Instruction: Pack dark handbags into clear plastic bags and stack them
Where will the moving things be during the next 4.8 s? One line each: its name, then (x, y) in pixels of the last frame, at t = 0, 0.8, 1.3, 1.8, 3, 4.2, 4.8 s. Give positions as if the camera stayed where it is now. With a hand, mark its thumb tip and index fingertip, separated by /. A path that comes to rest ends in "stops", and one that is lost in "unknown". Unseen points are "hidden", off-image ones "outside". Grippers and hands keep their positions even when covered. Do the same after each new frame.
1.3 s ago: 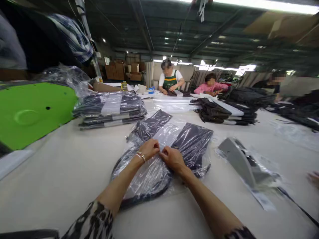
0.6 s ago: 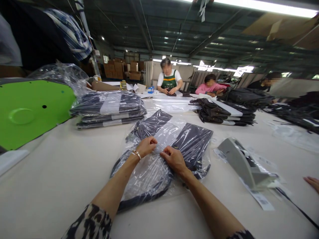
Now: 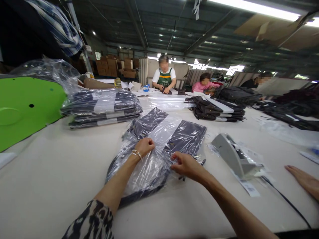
left hand: (152, 147)/(154, 147) (154, 147)/(153, 148) (153, 146)/(152, 149) (155, 146)/(152, 148) (154, 147)/(152, 147) (154, 148)/(153, 148) (135, 158)/(136, 142)
right hand: (173, 166)/(172, 162) (199, 169)/(199, 168) (204, 165)/(203, 166) (252, 153)/(252, 160) (237, 173)/(247, 180) (155, 142)/(154, 141) (152, 151)/(152, 152)

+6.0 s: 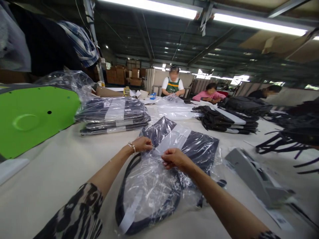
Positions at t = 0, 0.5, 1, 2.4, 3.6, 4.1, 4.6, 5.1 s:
left hand: (152, 148)/(151, 149) (159, 163)/(160, 159) (164, 167)/(161, 156) (164, 166)/(161, 155) (165, 166)/(162, 155) (163, 163)/(161, 154) (163, 164)/(161, 154) (165, 167)/(161, 155)
right hand: (161, 156)/(164, 156) (164, 161)/(167, 158) (169, 159)/(169, 156) (296, 213)/(305, 222) (212, 166)/(215, 162) (271, 175)/(270, 179) (283, 161)/(288, 167) (169, 162)/(168, 154)

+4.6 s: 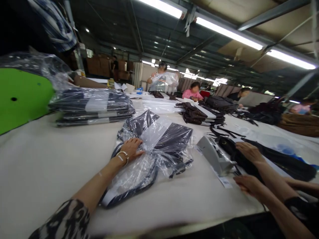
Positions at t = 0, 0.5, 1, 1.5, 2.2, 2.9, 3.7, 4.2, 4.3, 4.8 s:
left hand: (143, 152)/(142, 144) (145, 154)/(142, 144) (145, 155)/(142, 145) (138, 140)/(142, 137) (145, 146)/(146, 144) (135, 148)/(136, 148) (131, 147)/(136, 147) (140, 146)/(145, 144) (143, 146)/(148, 143) (148, 139)/(149, 141)
right hand: (228, 142)/(231, 146) (147, 148)/(147, 142) (147, 147)/(152, 146) (146, 141)/(144, 137) (146, 145)/(144, 137) (146, 151)/(148, 147) (147, 147)/(147, 147) (148, 141)/(151, 141) (148, 138)/(151, 138) (147, 137)/(150, 136)

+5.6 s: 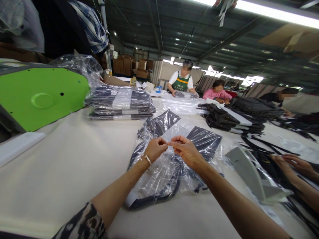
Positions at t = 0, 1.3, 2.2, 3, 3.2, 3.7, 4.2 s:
dark handbag in clear plastic bag: (170, 147) (171, 148) (171, 146) (169, 147) (169, 148) (172, 145) (196, 158)
left hand: (167, 146)/(167, 147) (154, 144)/(162, 143) (136, 164)/(131, 158) (174, 170)/(183, 159) (176, 179)/(185, 160) (153, 161)/(163, 140) (141, 115)/(150, 94)
right hand: (170, 144)/(173, 142) (166, 133)/(168, 129) (170, 132)/(168, 128) (213, 148)/(205, 140) (208, 146)/(200, 141) (223, 121)/(215, 119) (215, 95)/(218, 90)

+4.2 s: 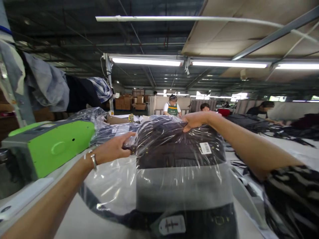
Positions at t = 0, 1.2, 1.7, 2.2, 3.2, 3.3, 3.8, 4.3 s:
dark handbag in clear plastic bag: (172, 179) (162, 183) (164, 182) (164, 180) (160, 180) (159, 180) (158, 181) (155, 181)
left hand: (130, 151)/(136, 135) (151, 192)/(156, 183) (190, 227)/(196, 208) (194, 212)/(197, 214) (194, 212)/(196, 214) (195, 214)/(198, 217) (195, 238)/(200, 222) (189, 220)/(191, 208)
right hand: (181, 128)/(183, 124) (199, 183)/(201, 184) (210, 227)/(208, 205) (202, 216)/(204, 198) (200, 216)/(206, 212) (200, 219)/(203, 214) (196, 211)/(198, 219) (192, 208)/(195, 212)

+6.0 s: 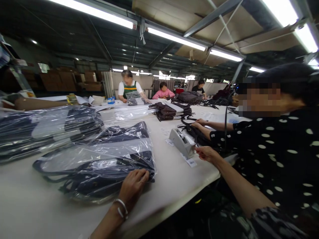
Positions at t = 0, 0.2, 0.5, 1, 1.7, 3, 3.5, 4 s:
dark handbag in clear plastic bag: (110, 159) (109, 161) (106, 160) (105, 161) (102, 160) (74, 192) (55, 213) (102, 208)
left hand: (143, 178)/(149, 173) (145, 178)/(149, 173) (147, 177)/(150, 174) (147, 178)/(151, 173) (147, 172)/(150, 168) unknown
right hand: (196, 151)/(200, 153) (193, 155)/(197, 158) (150, 169)/(155, 165) (150, 175)/(156, 175) (148, 176)/(157, 171) outside (127, 156)/(133, 156) (158, 187)/(156, 189)

